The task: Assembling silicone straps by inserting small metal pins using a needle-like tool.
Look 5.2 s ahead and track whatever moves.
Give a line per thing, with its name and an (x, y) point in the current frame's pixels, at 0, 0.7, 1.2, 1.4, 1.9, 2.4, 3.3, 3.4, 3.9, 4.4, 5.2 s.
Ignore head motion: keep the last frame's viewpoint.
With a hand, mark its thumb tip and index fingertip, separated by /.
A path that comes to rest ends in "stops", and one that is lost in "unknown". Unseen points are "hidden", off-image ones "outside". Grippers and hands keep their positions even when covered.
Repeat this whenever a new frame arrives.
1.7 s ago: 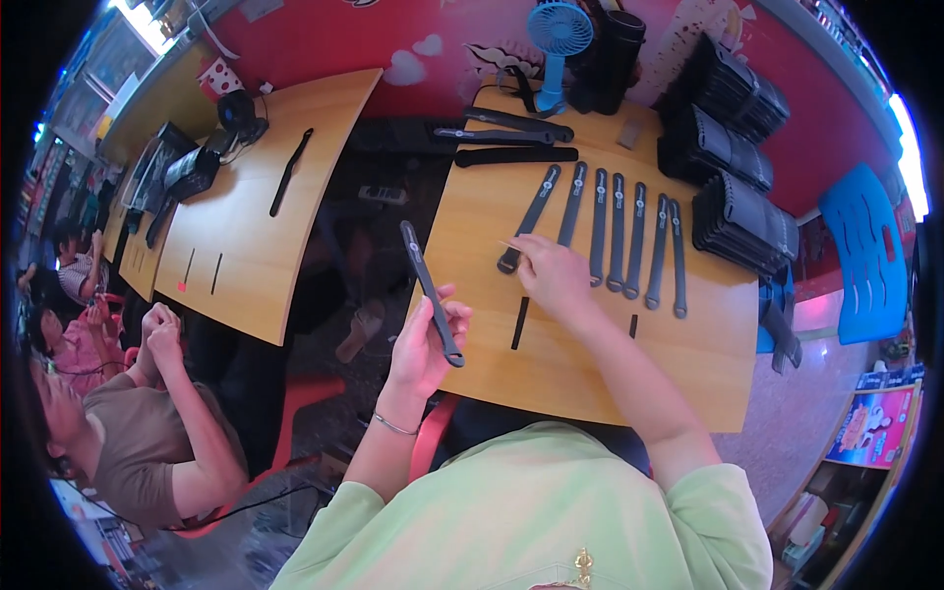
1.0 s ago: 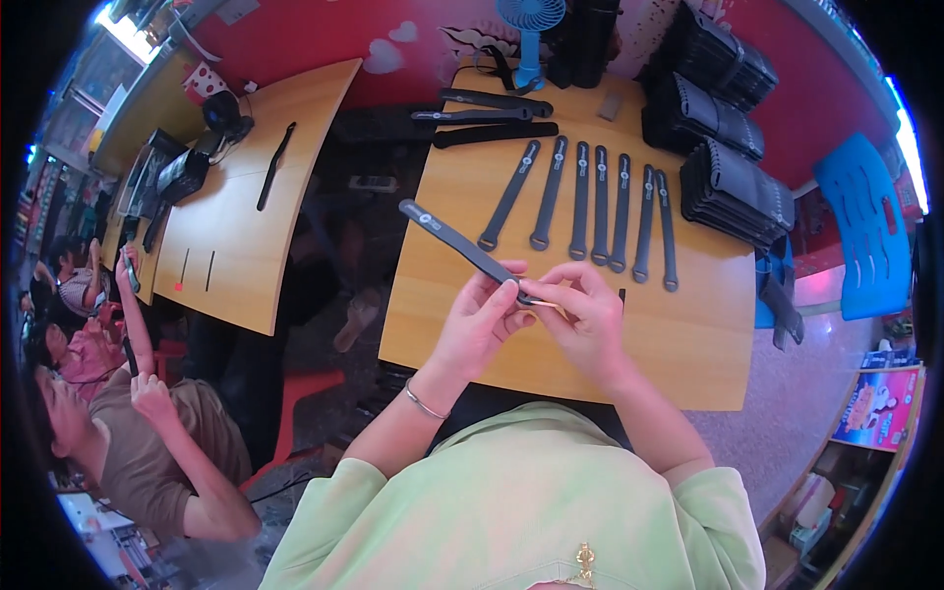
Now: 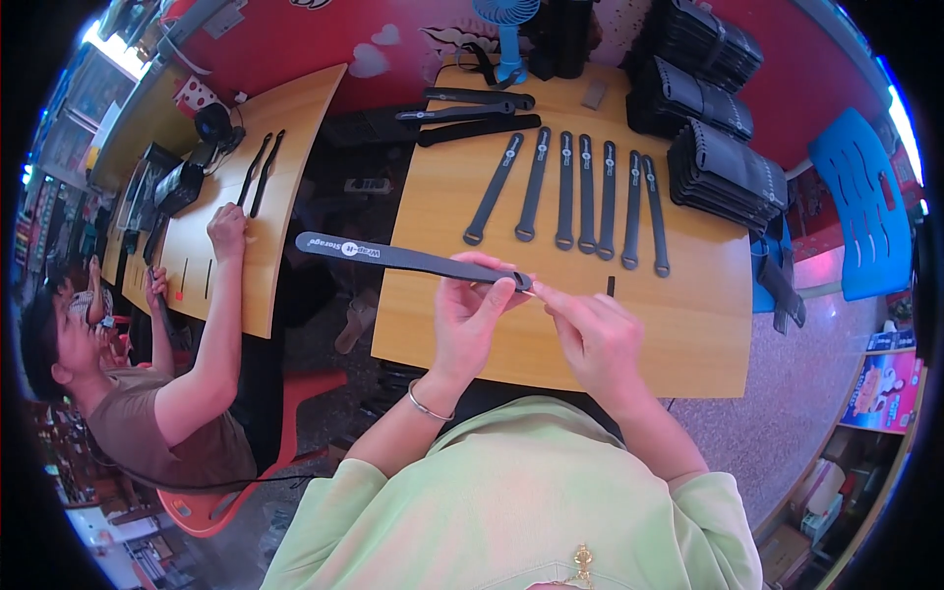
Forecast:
grey logo strap stack: (415, 261) (426, 311) (434, 315) (436, 316) (447, 315) (447, 322) (454, 223) (456, 223) (452, 226) (460, 245) (513, 255)
single grey logo strap with black underside: hidden hidden hidden hidden hidden hidden hidden hidden hidden (507, 276) (538, 269)
thin needle-like tool: (537, 296) (540, 290) (533, 285) (530, 281) (527, 274) (522, 269) (524, 265) (524, 265) (526, 262) (522, 274) hidden
left hand: (510, 278)/(500, 258) (516, 280)/(499, 264) (514, 275)/(495, 260) (514, 272)/(494, 257) (518, 268)/(511, 256) (518, 268)/(519, 292) (526, 282)/(524, 285) (526, 285)/(522, 289) (521, 294)/(517, 302) (512, 289)/(509, 266) (519, 296)/(528, 302)
right hand: (564, 308)/(546, 285) (561, 300)/(559, 292) (546, 292)/(551, 288) (540, 287)/(543, 286) (539, 279)/(542, 251) (549, 275)/(538, 253) (545, 287)/(541, 277) (545, 288)/(541, 279) (553, 266)/(546, 255) (562, 289)/(549, 268) (530, 274)/(522, 265)

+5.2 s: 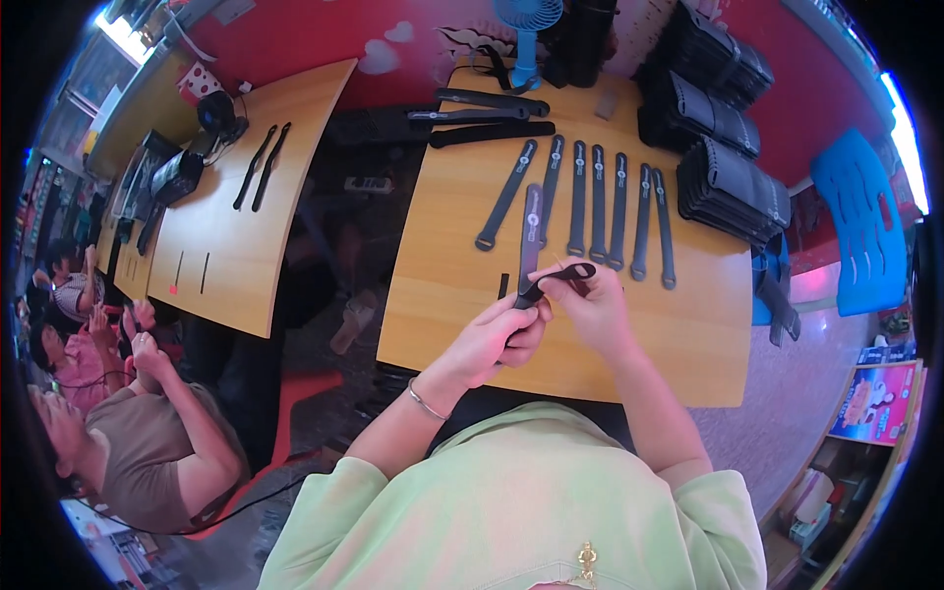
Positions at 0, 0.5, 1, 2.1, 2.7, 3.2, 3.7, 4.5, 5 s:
grey logo strap stack: (529, 263) (472, 311) (432, 302) (381, 301) (466, 257) (519, 236) (499, 251) (497, 277) (490, 276)
single grey logo strap with black underside: (555, 277) (570, 195) (525, 166) (448, 202) stops
thin needle-like tool: hidden hidden hidden (436, 228) (578, 297) (608, 340) (593, 334) (577, 337) (572, 332)
left hand: (534, 304)/(543, 309) (455, 354)/(456, 364) (413, 364)/(415, 371) (390, 344)/(402, 352) (468, 292)/(506, 287) (542, 283)/(558, 249) (519, 280)/(534, 252) (554, 312)/(558, 282) (550, 304)/(553, 283)
right hand: (546, 282)/(538, 272) (609, 139)/(603, 145) (564, 96)/(560, 98) (447, 238)/(450, 223) (580, 298)/(577, 292) (623, 344)/(612, 330) (605, 339)/(601, 325) (597, 347)/(593, 332) (599, 348)/(591, 328)

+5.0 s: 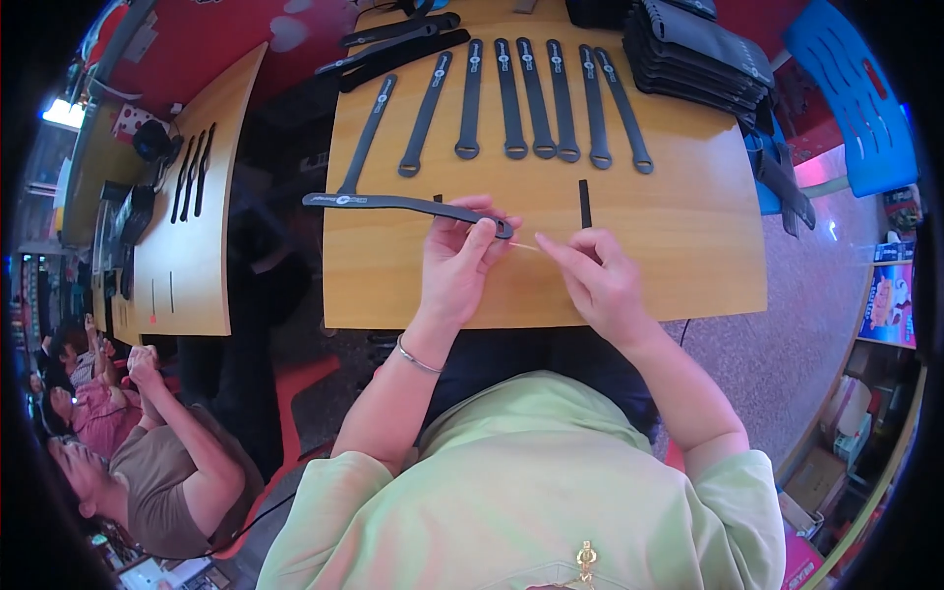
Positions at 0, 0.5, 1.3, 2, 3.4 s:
grey logo strap stack: (410, 204) (408, 204) (407, 212) (411, 187) (479, 289)
left hand: (491, 219)/(490, 194) (499, 221)/(494, 203) (499, 220)/(506, 215) (507, 225)/(508, 222) (541, 252)/(535, 240)

